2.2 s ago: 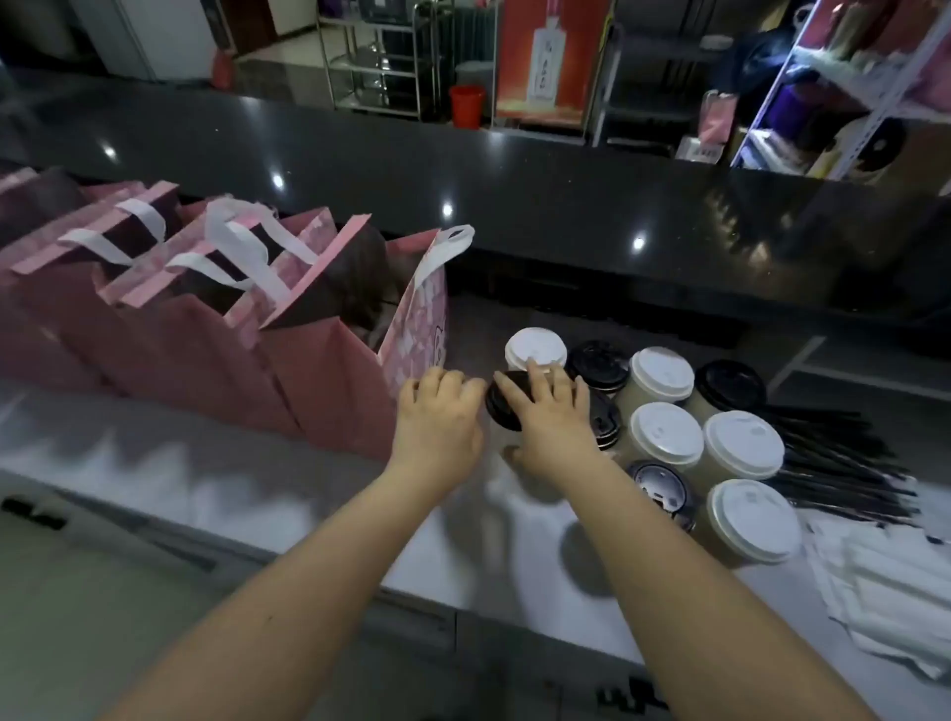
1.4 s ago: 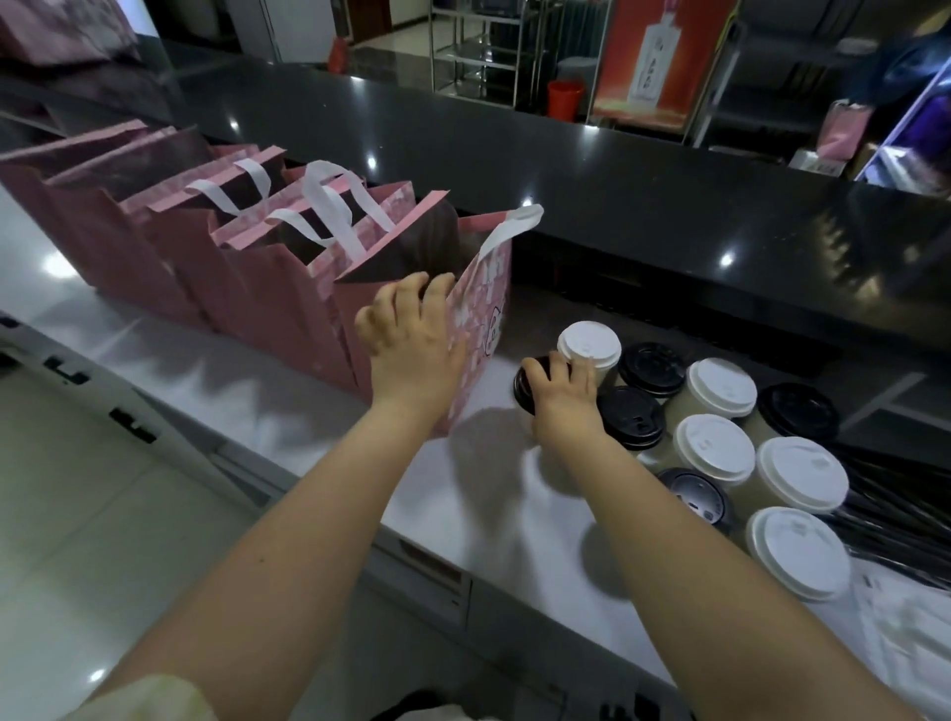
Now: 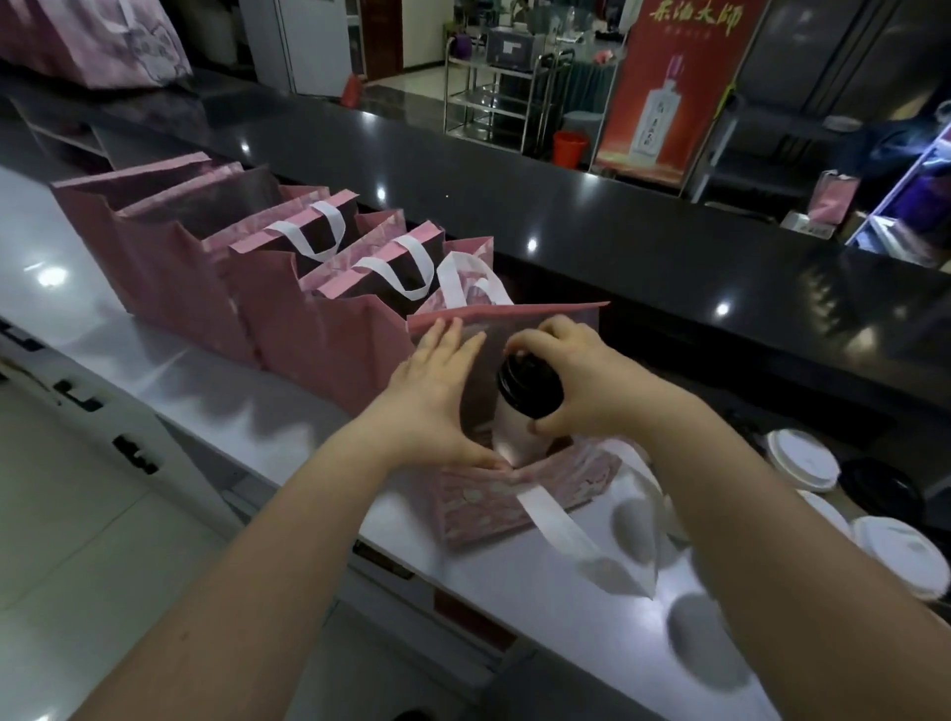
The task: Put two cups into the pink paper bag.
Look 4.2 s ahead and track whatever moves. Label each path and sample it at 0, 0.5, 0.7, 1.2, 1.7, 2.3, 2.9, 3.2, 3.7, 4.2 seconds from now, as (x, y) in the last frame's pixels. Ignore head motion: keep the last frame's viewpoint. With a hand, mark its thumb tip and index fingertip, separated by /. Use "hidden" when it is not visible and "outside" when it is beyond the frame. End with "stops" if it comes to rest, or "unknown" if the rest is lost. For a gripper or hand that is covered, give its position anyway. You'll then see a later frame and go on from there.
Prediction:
pink cat-print bag with white handles: (513, 434) (512, 439) (519, 447) (534, 458) (544, 448) (521, 435) (521, 435) (521, 435) (553, 456) (536, 447)
white paper cup with black lid: (526, 404) (503, 436) (496, 444) (499, 443) (502, 442) (502, 442) hidden hidden hidden hidden
white paper cup with black lid: (716, 496) (716, 496) (716, 496) (716, 496) (716, 496) (706, 496) (696, 496) (701, 487) (822, 326) (576, 415)
left hand: (504, 464)/(480, 326) (483, 496)/(494, 337) (486, 495)/(495, 347) (482, 481)/(486, 339) (516, 374)/(536, 340) (793, 501)/(791, 457) (723, 474)/(731, 450) (729, 460)/(731, 419) (595, 401)/(596, 359) (528, 459)/(539, 337)
right hand: (528, 429)/(503, 341) (510, 443)/(491, 357) (496, 462)/(479, 382) (473, 495)/(462, 412) (582, 401)/(558, 358) (801, 528)/(794, 487) (691, 510)/(704, 466) (716, 520)/(715, 458) (814, 361)/(877, 262) (576, 437)/(561, 365)

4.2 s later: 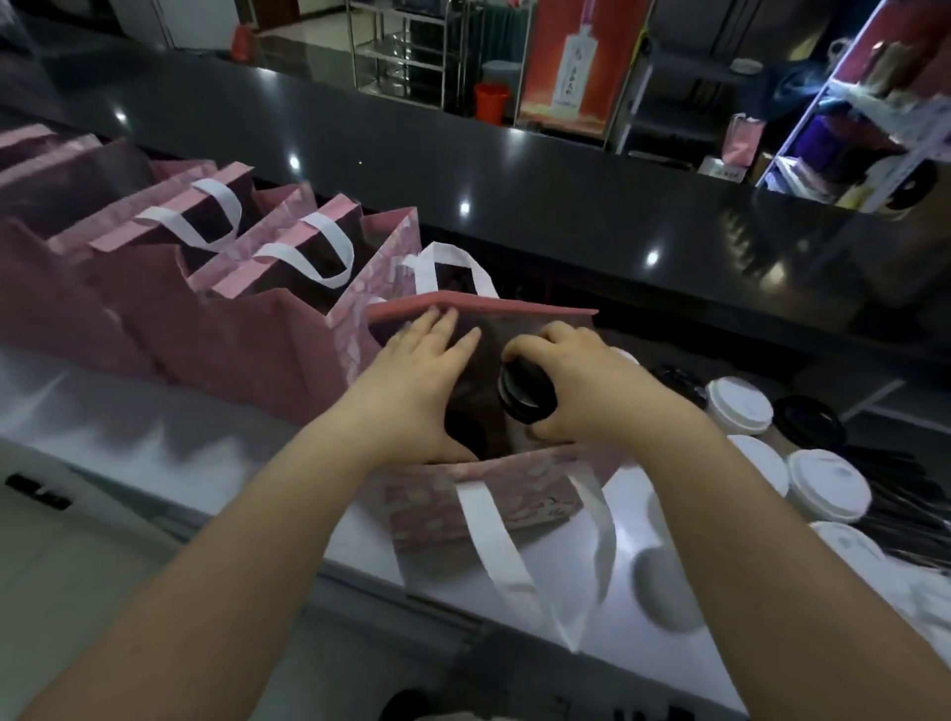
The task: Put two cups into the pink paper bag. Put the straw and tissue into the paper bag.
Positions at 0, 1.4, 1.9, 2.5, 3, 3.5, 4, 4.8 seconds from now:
pink cat-print bag with white handles: (487, 431) (513, 460) (509, 441) (450, 402) (375, 445) stops
white paper cup with black lid: (525, 398) hidden (532, 457) hidden hidden hidden hidden hidden
left hand: (479, 453)/(476, 319) (495, 504)/(495, 339) (532, 396)/(540, 340) (635, 466)/(631, 420) (742, 409)/(729, 358) (917, 467)/(907, 440) (917, 490)/(916, 470) (886, 464)/(870, 436)
right hand: (527, 422)/(503, 348) (490, 480)/(498, 408) (601, 398)/(584, 361) (862, 576)/(827, 533) (836, 449)/(810, 418) outside outside/(946, 497) (907, 499)/(906, 492)

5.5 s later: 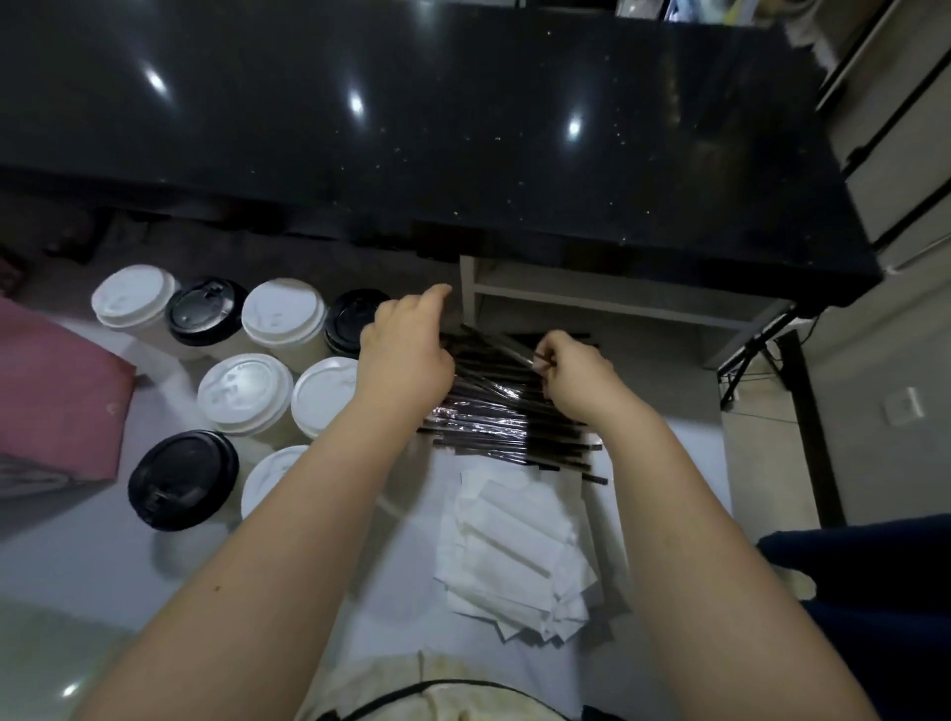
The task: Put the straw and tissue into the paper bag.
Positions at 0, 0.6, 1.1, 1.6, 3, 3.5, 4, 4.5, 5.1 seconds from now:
pink cat-print bag with white handles: (56, 401) (56, 401) (125, 357) (142, 378) (24, 395) outside outside stops
wrapped black straws: (508, 349) (195, 276) outside outside hidden hidden hidden hidden hidden
white tissue: (517, 547) (517, 547) (517, 547) (517, 547) (517, 547) (517, 547) (517, 547) (517, 547) (510, 567)
left hand: (432, 345)/(440, 279) (86, 318)/(58, 221) outside outside outside outside outside outside/(272, 655) (445, 631)/(466, 579)
right hand: (549, 362)/(534, 362) (203, 320)/(263, 339) outside outside outside outside outside outside (521, 690)/(517, 648)

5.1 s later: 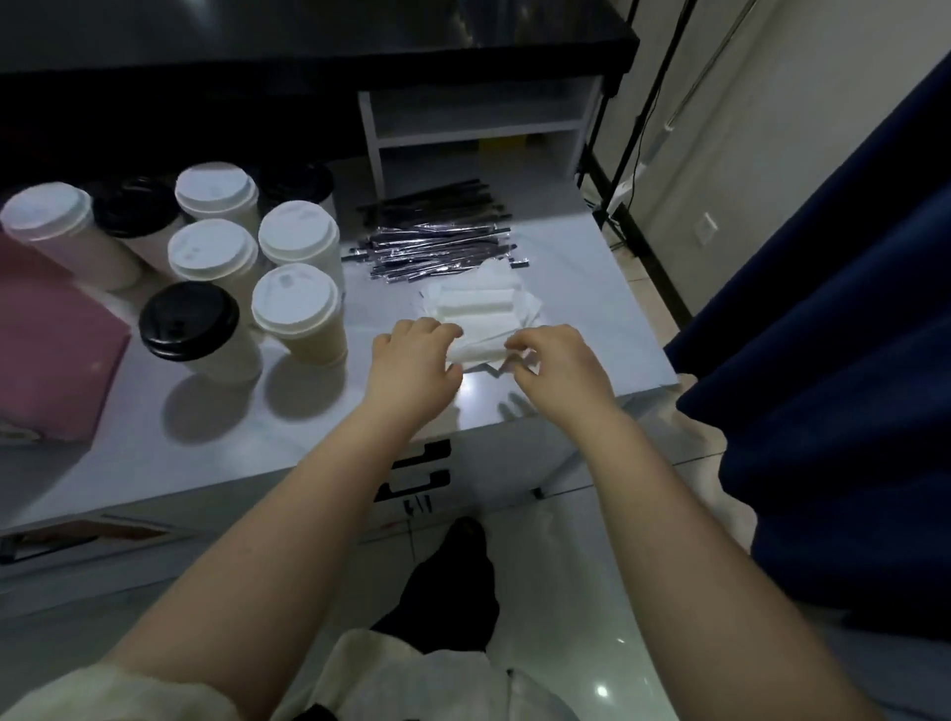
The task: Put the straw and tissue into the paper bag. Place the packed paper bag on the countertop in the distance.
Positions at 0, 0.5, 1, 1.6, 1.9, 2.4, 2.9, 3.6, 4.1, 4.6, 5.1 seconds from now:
pink cat-print bag with white handles: (52, 349) (52, 349) (52, 349) (52, 349) (52, 349) (52, 349) (52, 349) outside outside outside outside
white tissue: (483, 327) (481, 297) (476, 298) (468, 277) (353, 315) outside outside outside outside hidden hidden
left hand: (455, 358)/(456, 326) (452, 292)/(452, 264) (445, 272)/(437, 245) (438, 309)/(412, 275) (309, 387)/(265, 348) outside outside outside outside outside outside
right hand: (520, 359)/(508, 343) (483, 305)/(492, 272) (495, 283)/(490, 278) (498, 254)/(499, 244) (397, 288)/(378, 282) outside outside outside outside outside outside

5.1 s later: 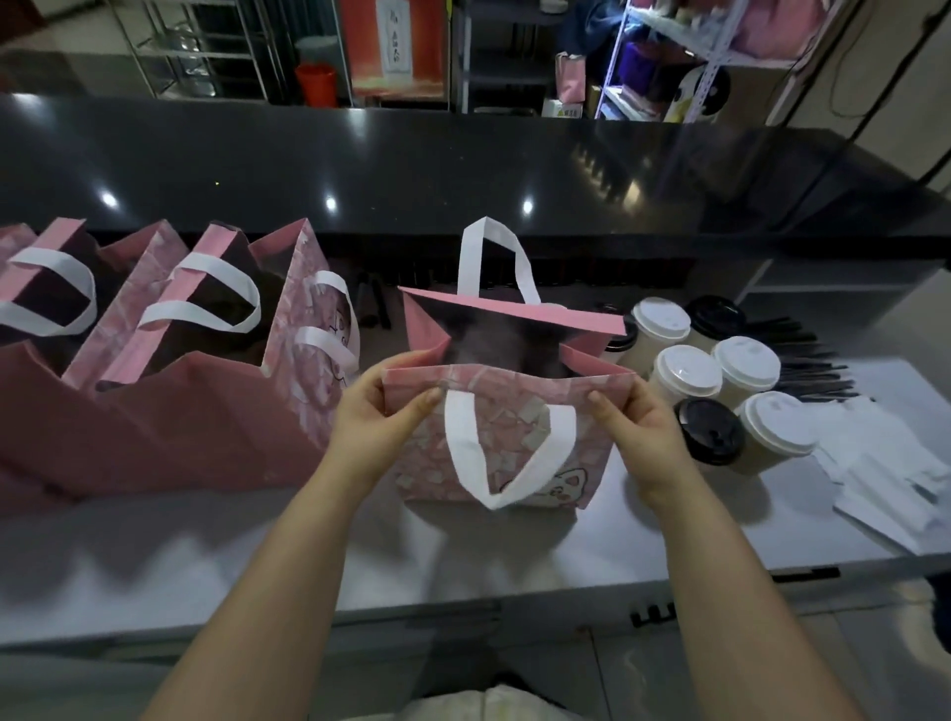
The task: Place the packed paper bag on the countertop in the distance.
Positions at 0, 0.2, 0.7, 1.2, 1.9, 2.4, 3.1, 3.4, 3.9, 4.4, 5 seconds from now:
pink cat-print bag with white handles: (505, 413) (508, 409) (519, 399) (516, 399) (512, 399) (511, 398) (512, 406) (515, 405) (516, 413) stops
left hand: (442, 393)/(433, 355) (426, 380)/(428, 365) (438, 380)/(434, 359) (434, 350)/(423, 334) (460, 351)/(441, 318) (455, 341)/(449, 323) (423, 378)/(429, 357) (459, 341)/(452, 322) (503, 342)/(505, 344) (469, 360)/(466, 360) (407, 360)/(425, 353)
right hand: (589, 396)/(583, 374) (592, 378)/(593, 373) (613, 362)/(623, 362) (588, 342)/(586, 320) (575, 337)/(588, 307) (570, 334)/(581, 305) (584, 364)/(581, 341) (559, 328)/(547, 311) (528, 340)/(521, 345) (552, 352)/(546, 354) (596, 345)/(581, 343)

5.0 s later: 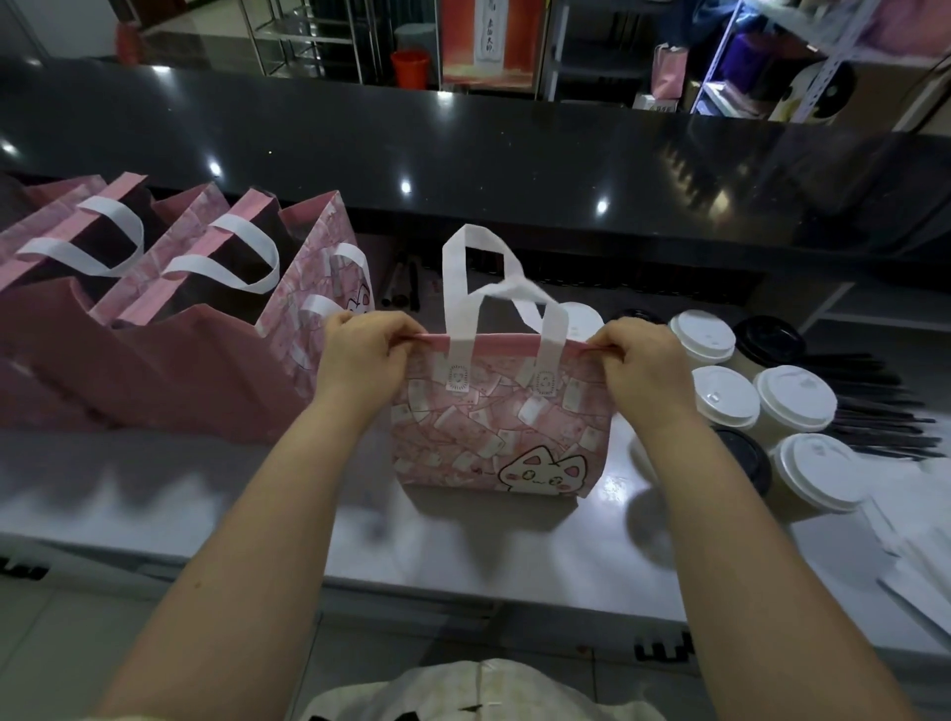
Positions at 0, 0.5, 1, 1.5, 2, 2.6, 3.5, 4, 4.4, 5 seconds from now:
pink cat-print bag with white handles: (501, 413) (498, 410) (497, 406) (494, 409) (474, 401) (313, 501) hidden hidden hidden hidden
left hand: (405, 340)/(423, 335) (396, 342)/(406, 322) (398, 448)/(397, 431) (397, 472)/(388, 469) (375, 487)/(368, 480) (135, 629)/(116, 630) unknown
right hand: (606, 352)/(590, 347) (614, 347)/(597, 328) (571, 444)/(577, 424) (572, 471)/(579, 458) (569, 437)/(572, 430) (487, 525)/(479, 518) outside outside unknown

